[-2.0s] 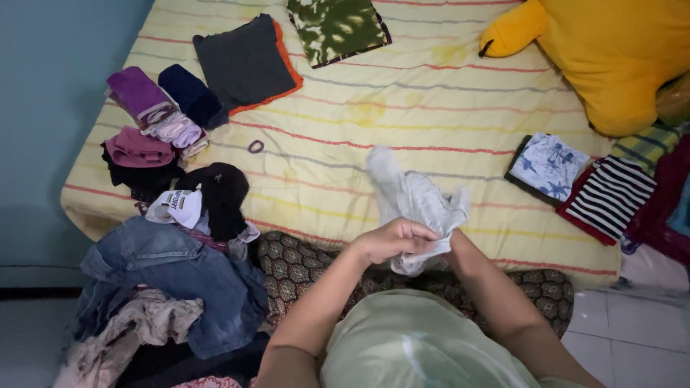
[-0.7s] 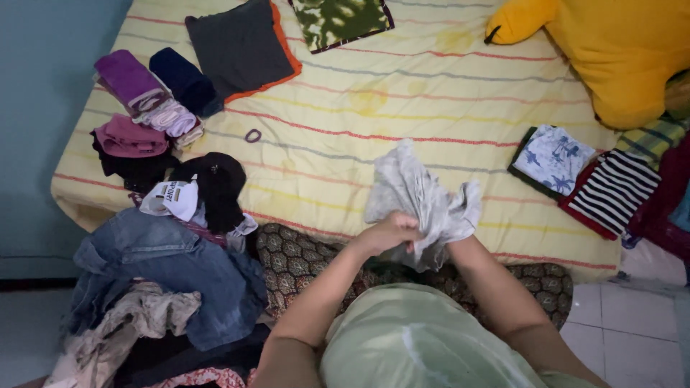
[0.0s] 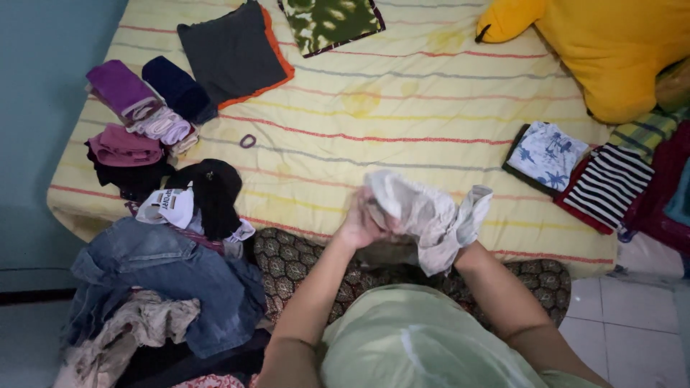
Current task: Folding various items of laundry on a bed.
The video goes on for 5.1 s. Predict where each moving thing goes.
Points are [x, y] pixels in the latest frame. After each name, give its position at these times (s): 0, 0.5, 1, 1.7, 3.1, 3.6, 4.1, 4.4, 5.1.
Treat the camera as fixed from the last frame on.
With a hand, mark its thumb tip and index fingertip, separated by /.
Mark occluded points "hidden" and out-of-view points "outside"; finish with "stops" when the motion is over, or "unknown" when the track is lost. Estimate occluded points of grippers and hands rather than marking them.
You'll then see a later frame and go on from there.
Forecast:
small light gray shirt: [431, 218] [434, 222] [433, 196] [391, 202] [401, 198] [385, 205] [393, 189] [365, 191] [390, 224]
left hand: [355, 188]/[396, 202] [394, 197]/[399, 195] [413, 219]/[408, 200] [333, 185]/[337, 181] [379, 195]/[388, 180] [364, 185]/[367, 176] [346, 182]/[344, 176] [336, 174]/[341, 171] [382, 202]/[393, 190]
right hand: [400, 200]/[391, 205] [397, 219]/[388, 204] [418, 201]/[405, 190] [447, 206]/[431, 190] [382, 225]/[372, 204] [381, 240]/[368, 217] [451, 184]/[451, 172] [429, 209]/[424, 210] [399, 191]/[390, 179]

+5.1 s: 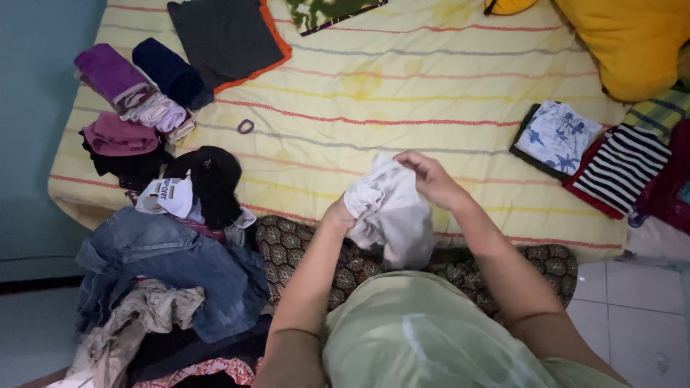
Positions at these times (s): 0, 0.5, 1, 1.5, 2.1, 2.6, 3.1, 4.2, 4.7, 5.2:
small light gray shirt: [392, 209] [391, 195] [427, 185] [412, 179] [388, 173] [413, 136] [412, 144] [413, 147] [422, 142] [436, 150]
left hand: [384, 187]/[396, 174] [353, 176]/[374, 177] [397, 186]/[403, 179] [395, 173]/[396, 172] [350, 160]/[342, 143] [357, 154]/[340, 125] [376, 216]/[380, 198] [358, 174]/[358, 162] [336, 164]/[334, 153] [327, 158]/[334, 139]
right hand: [402, 175]/[392, 163] [445, 171]/[428, 171] [448, 166]/[430, 128] [435, 179]/[428, 133] [457, 175]/[457, 161] [446, 150]/[478, 107] [427, 210]/[425, 188] [458, 178]/[461, 166] [519, 152]/[516, 143] [554, 146]/[550, 133]

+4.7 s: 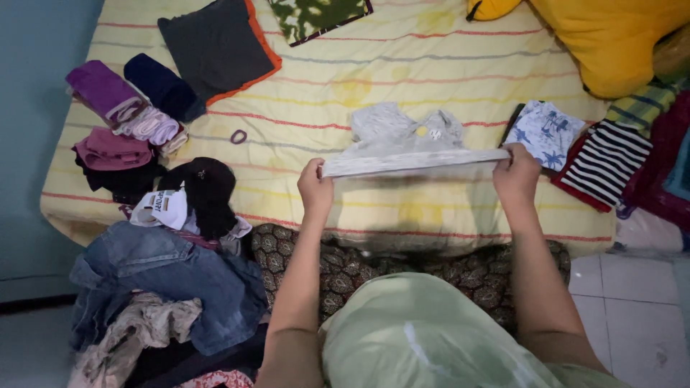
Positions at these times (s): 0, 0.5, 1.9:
small light gray shirt: [410, 149] [423, 156] [391, 168]
left hand: [326, 172]/[324, 162] [316, 167]/[322, 148] [282, 127]/[278, 120]
right hand: [505, 156]/[501, 147] [537, 148]/[532, 137] [502, 170]/[511, 159]

